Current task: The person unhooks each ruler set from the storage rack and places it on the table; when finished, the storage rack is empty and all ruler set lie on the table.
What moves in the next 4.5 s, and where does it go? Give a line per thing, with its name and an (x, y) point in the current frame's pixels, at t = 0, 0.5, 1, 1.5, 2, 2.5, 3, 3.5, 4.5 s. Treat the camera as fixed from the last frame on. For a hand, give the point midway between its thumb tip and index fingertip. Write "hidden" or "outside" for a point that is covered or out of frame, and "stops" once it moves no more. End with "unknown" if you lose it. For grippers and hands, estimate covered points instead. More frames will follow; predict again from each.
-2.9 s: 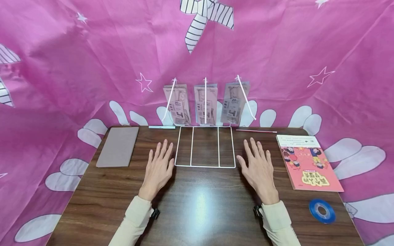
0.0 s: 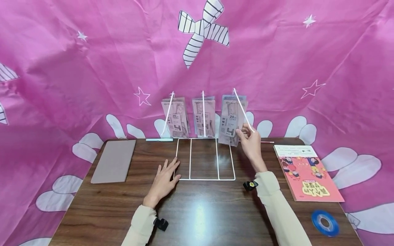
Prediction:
pink ruler set packet: (232, 123) (236, 131) (240, 139) (243, 147) (248, 155) (251, 158) (258, 159) (265, 162) (273, 170)
right hand: (242, 128) (247, 137) (251, 145) (256, 154) (259, 161) (262, 164) (268, 165) (276, 166) (284, 169)

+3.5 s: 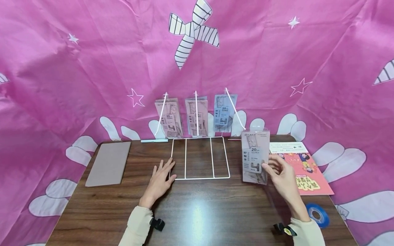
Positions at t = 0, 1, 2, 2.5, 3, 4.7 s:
pink ruler set packet: (255, 157) (264, 165) stops
blue ruler set packet: (225, 113) (225, 113) (225, 113) (225, 113) (225, 113) (231, 129)
right hand: (268, 162) (276, 166) (265, 150) (242, 130) (232, 123) (239, 137)

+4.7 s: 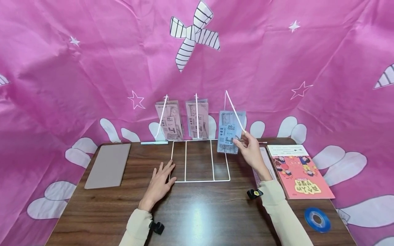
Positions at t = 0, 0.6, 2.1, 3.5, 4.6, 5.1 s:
blue ruler set packet: (231, 132) (233, 140) (246, 160) (244, 172) stops
right hand: (239, 139) (242, 148) (254, 164) (255, 174) stops

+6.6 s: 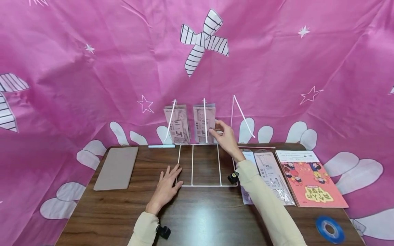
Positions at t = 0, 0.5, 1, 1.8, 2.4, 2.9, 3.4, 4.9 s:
pink ruler set packet: (205, 125) (207, 131) (208, 140) (209, 152) (210, 158) (210, 164) (210, 167) (200, 207)
right hand: (215, 128) (217, 133) (220, 142) (222, 154) (223, 160) (223, 166) (224, 170) (202, 202)

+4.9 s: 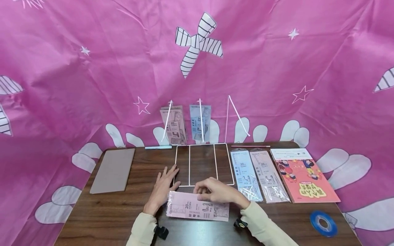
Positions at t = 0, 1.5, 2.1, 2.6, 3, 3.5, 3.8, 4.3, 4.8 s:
pink ruler set packet: (198, 206) (197, 216) stops
blue ruler set packet: (201, 124) (201, 124) (201, 124) (200, 122) (200, 122) (201, 124) (202, 127) (204, 131) (207, 137)
right hand: (200, 201) (207, 167) (213, 134) (211, 126) (209, 126) (210, 130) (212, 134) (213, 137) (213, 142)

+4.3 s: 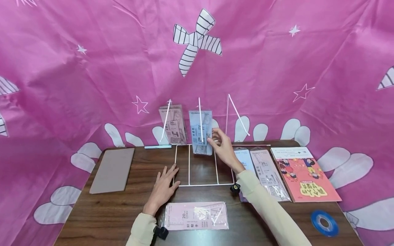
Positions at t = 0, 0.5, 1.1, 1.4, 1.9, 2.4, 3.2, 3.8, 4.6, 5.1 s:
blue ruler set packet: (201, 133) (202, 137) (204, 144) (204, 146) (204, 149) (205, 155) (208, 165) (209, 168) (222, 174) (242, 192)
right hand: (212, 136) (213, 141) (216, 149) (216, 151) (216, 155) (217, 160) (220, 170) (221, 174) (236, 177) (253, 190)

